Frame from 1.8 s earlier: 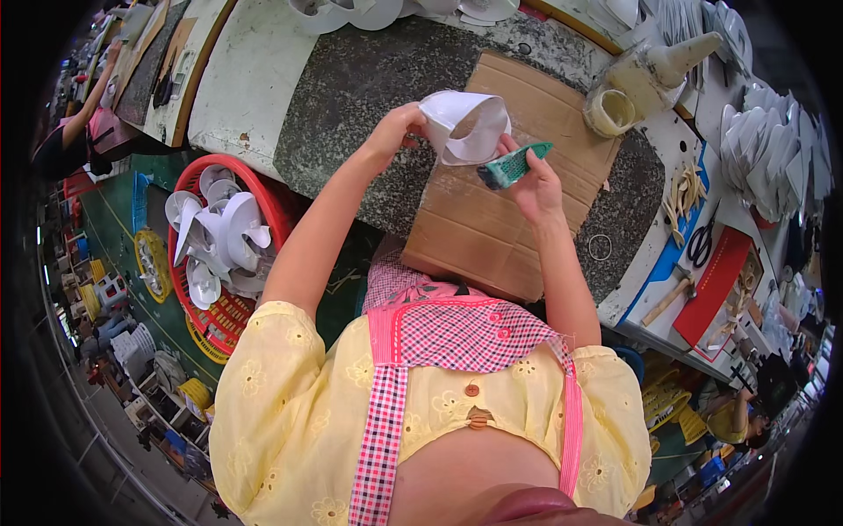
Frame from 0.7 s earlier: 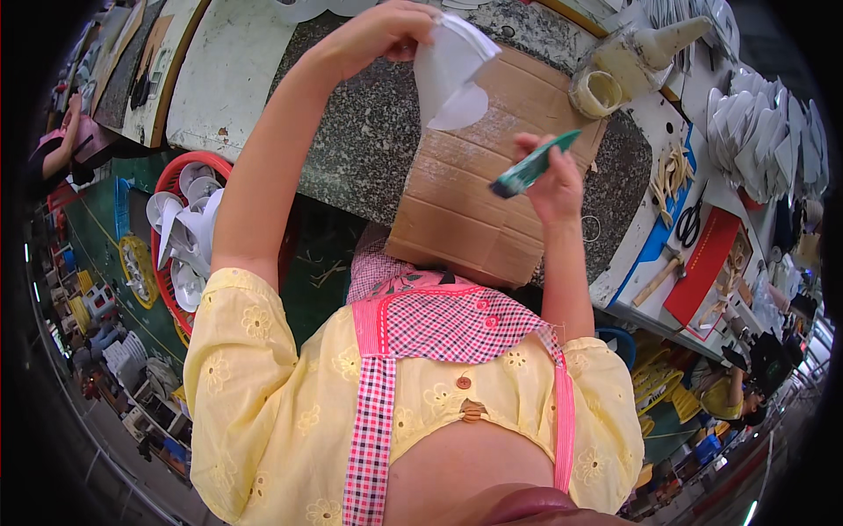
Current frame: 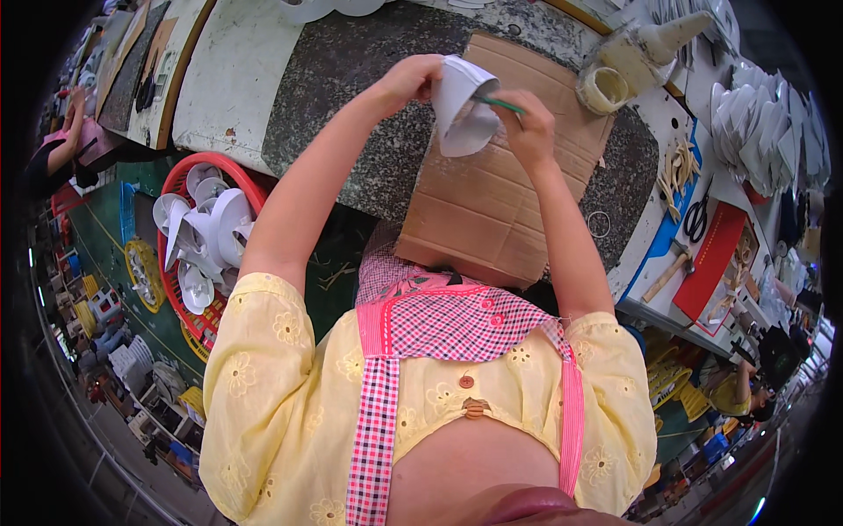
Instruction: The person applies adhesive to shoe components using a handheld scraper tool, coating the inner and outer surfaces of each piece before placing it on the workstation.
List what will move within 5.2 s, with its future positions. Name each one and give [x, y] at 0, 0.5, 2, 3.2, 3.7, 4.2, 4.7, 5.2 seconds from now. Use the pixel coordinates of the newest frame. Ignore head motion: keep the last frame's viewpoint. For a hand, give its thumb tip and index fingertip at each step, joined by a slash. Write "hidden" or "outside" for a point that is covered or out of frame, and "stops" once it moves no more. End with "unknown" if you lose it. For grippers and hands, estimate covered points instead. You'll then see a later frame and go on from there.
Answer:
green scraper tool: [499, 104] [483, 139] [634, 133] [650, 102] [566, 156] [537, 153] [556, 135] [556, 138]
white shoe upper: [464, 105] [456, 108] [451, 112] [497, 86] [536, 129] [530, 145] [528, 109] [534, 105]
left hand: [439, 73]/[447, 75] [424, 86]/[435, 87] [425, 128]/[396, 119] [463, 42]/[476, 8] [557, 80]/[573, 65] [539, 120]/[548, 109] [544, 66]/[549, 48] [561, 71]/[568, 60]
right hand: [497, 106]/[496, 97] [484, 141]/[483, 135] [639, 128]/[638, 133] [653, 102]/[656, 103] [569, 162]/[571, 154] [532, 160]/[530, 148] [547, 144]/[548, 132] [556, 139]/[552, 129]

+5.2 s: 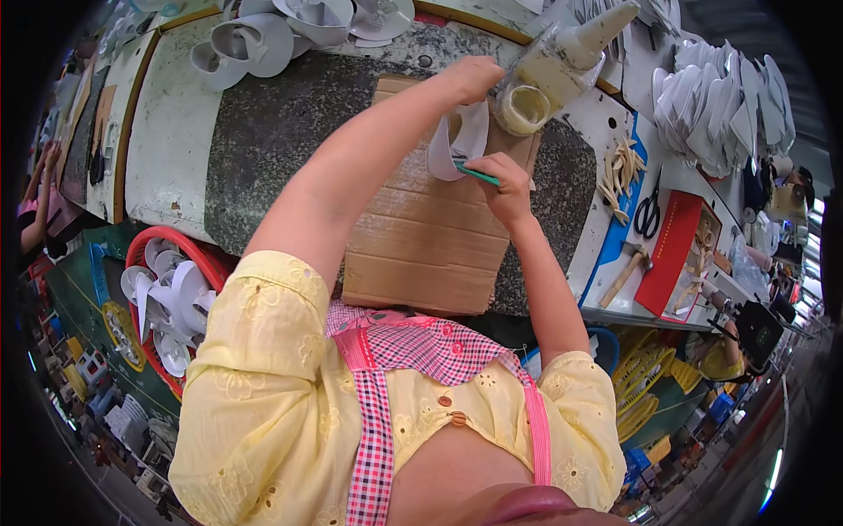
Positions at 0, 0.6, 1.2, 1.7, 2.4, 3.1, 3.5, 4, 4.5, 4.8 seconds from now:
green scraper tool: [478, 174] [491, 120] [473, 106] [565, 176] [495, 175] [477, 197] [426, 168] [330, 201] [373, 228] [414, 248]
white shoe upper: [457, 138] [446, 117] [445, 118] hidden hidden hidden hidden hidden hidden hidden
stack of white shoe uppers: [316, 13] [316, 13] [316, 13] [316, 13] [316, 13] [321, 4] [246, 23] [296, 127] [304, 123] [304, 123]
white shoe upper: [254, 45] [254, 45] [254, 45] [254, 45] [254, 45] [254, 45] [254, 45] [254, 45] [279, 28] [295, 26]
left hand: [482, 96]/[489, 83] [436, 100]/[433, 71] [438, 85]/[433, 74] [76, 243]/[71, 252] [184, 178]/[170, 174] outside [226, 60]/[201, 22] [241, 131]/[240, 97] [281, 2]/outside [338, 6]/outside
right hand: [478, 174]/[472, 166] [491, 117]/[494, 111] [473, 103]/[479, 103] [573, 171]/[571, 182] [505, 172]/[504, 173] [498, 194]/[501, 188] [436, 160]/[438, 152] [335, 183]/[336, 177] [376, 220]/[378, 216] [421, 242]/[418, 226]

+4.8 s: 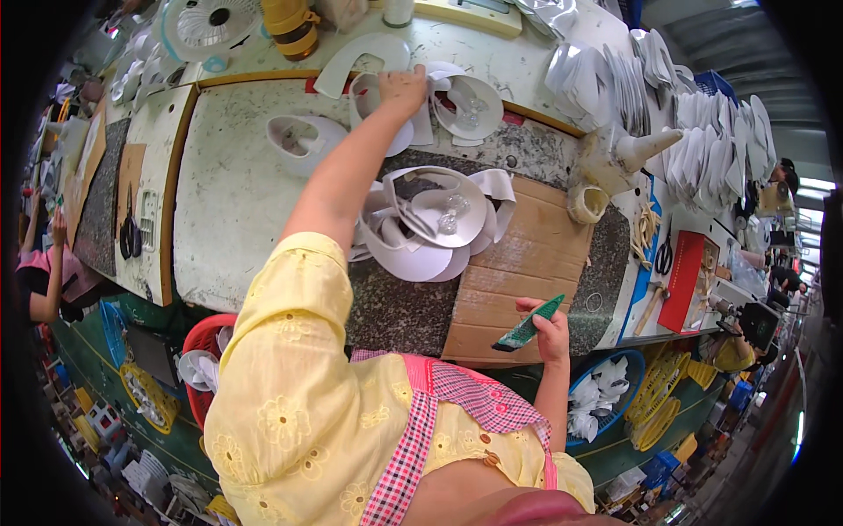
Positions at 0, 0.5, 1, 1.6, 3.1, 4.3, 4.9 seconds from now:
green scraper tool: [528, 325] [532, 312] [527, 316] [537, 307] [588, 309] [556, 295] [610, 207]
stack of white shoe uppers: [428, 224] [428, 224] [428, 224] [428, 224] [413, 252] stops
white shoe upper with loose lining: hidden hidden hidden hidden [577, 272] [530, 270] [495, 276]
white shoe upper: [379, 110] [394, 146] stops
white shoe upper: [464, 105] [464, 105] [473, 114] [413, 126] stops
left hand: [416, 91]/[417, 73] [361, 50]/[354, 28] [460, 101]/[465, 74] [398, 210]/[404, 190] [430, 298]/[439, 264] [526, 292]/[518, 285] [503, 281]/[496, 274]
right hand: [536, 320]/[527, 307] [539, 308]/[531, 295] [536, 310]/[529, 298] [544, 301]/[533, 293] [598, 295]/[589, 293] [567, 279]/[552, 274] [613, 207]/[617, 203]

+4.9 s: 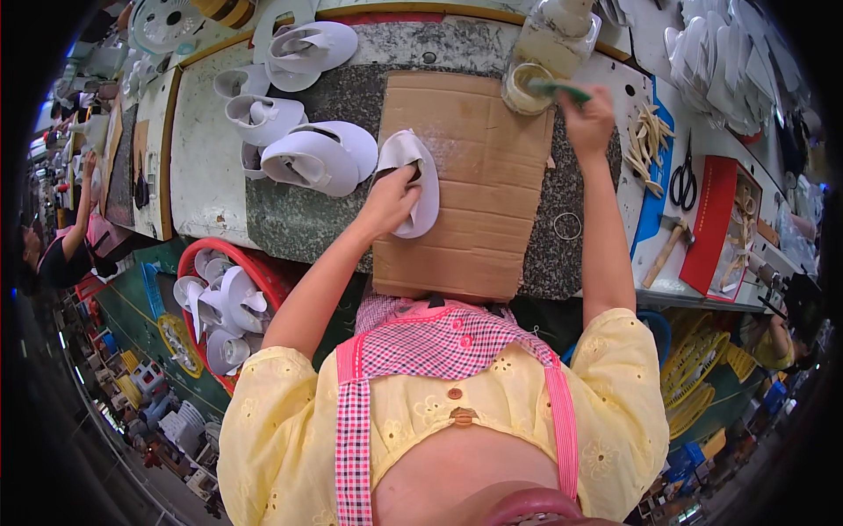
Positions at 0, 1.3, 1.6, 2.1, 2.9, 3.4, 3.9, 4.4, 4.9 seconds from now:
green scraper tool: [558, 89] [454, 179] [455, 164] [433, 231] [574, 122] [479, 164] [450, 173] [483, 173] [556, 145]
white shoe upper with loose lining: [408, 181] [404, 210] [408, 211] [389, 185] [386, 159] [420, 171] [425, 164] [427, 158] [440, 154]
left hand: [418, 188]/[412, 180] [383, 184]/[405, 179] [372, 182]/[401, 175] [321, 153]/[392, 137] [407, 199]/[404, 163] [398, 153]/[419, 145] [394, 144]/[426, 134] [412, 131]/[429, 126] [437, 178]/[413, 145]
right hand: [564, 90]/[566, 83] [454, 184]/[454, 176] [452, 181]/[448, 175] [436, 225]/[430, 210] [575, 119]/[578, 122] [488, 156]/[487, 156] [455, 175]/[454, 165] [482, 168]/[481, 162] [549, 139]/[557, 136]

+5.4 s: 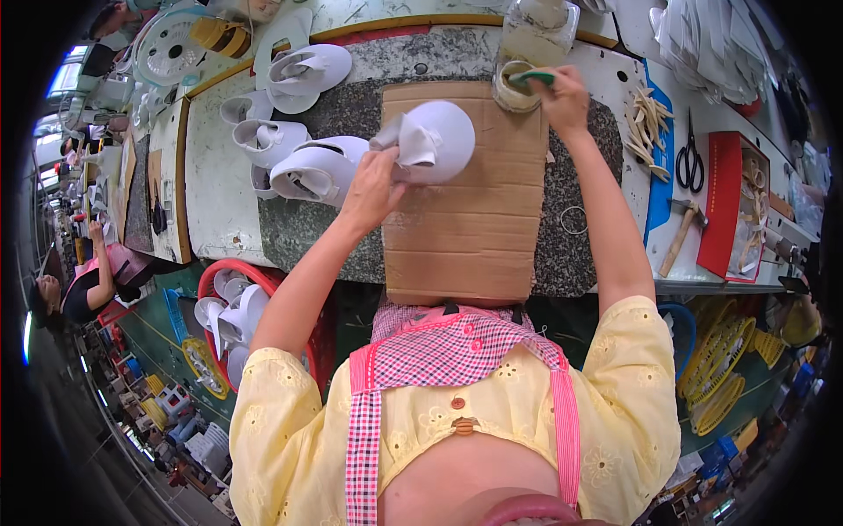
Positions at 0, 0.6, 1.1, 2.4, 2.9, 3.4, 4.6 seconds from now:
green scraper tool: [532, 79] [571, 98] [579, 140] [459, 153] [455, 155] [530, 75] [525, 136]
white shoe upper with loose lining: [428, 142] [409, 116] [420, 138] [408, 164] [405, 165] [412, 168] [420, 174]
left hand: [402, 184]/[396, 144] [408, 163]/[401, 155] [422, 167]/[412, 157] [367, 143]/[416, 158] [375, 139]/[411, 149] [422, 199]/[405, 183] [407, 169]/[414, 132]
right hand: [533, 75]/[536, 68] [582, 90]/[585, 96] [590, 136]/[588, 139] [454, 166]/[453, 161] [456, 157]/[456, 155] [531, 73]/[544, 73] [520, 134]/[516, 128]

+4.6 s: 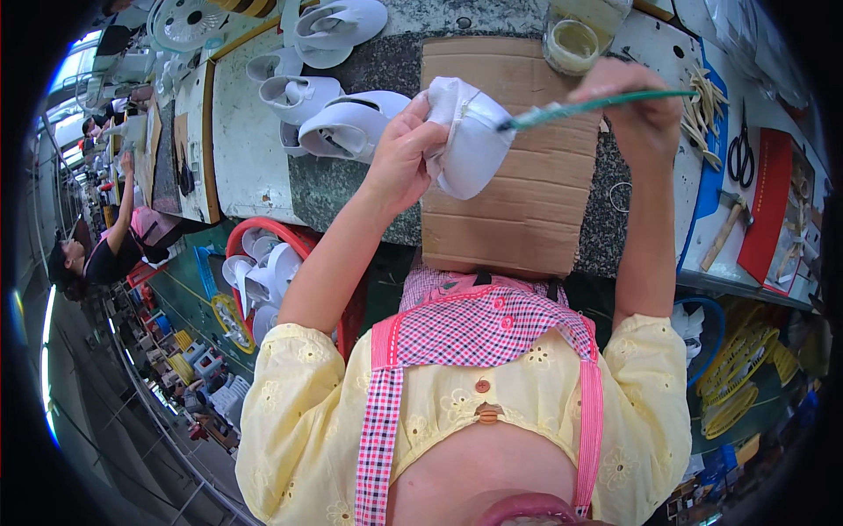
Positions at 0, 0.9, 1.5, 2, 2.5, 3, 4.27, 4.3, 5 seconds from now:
green scraper tool: [586, 105] [494, 125] [491, 189] [497, 183] [515, 141] [492, 196] [567, 154] [568, 154] [514, 148]
white shoe upper with loose lining: [465, 137] [426, 148] [416, 147] [407, 134] [428, 131] [410, 148] [279, 167] [257, 175] [237, 254]
left hand: [450, 130]/[459, 90] [381, 88]/[442, 87] [352, 101]/[437, 81] [320, 100]/[413, 66] [321, 90]/[421, 63] [317, 99]/[415, 73] [256, 133]/[290, 115] [238, 143]/[261, 129] [262, 243]/[257, 248]
right hand: [581, 102]/[577, 95] [501, 120]/[495, 109] [494, 178]/[487, 167] [503, 176]/[496, 166] [510, 142]/[513, 136] [496, 188]/[490, 178] [562, 155]/[561, 145] [570, 154]/[569, 146] [520, 143]/[522, 140]

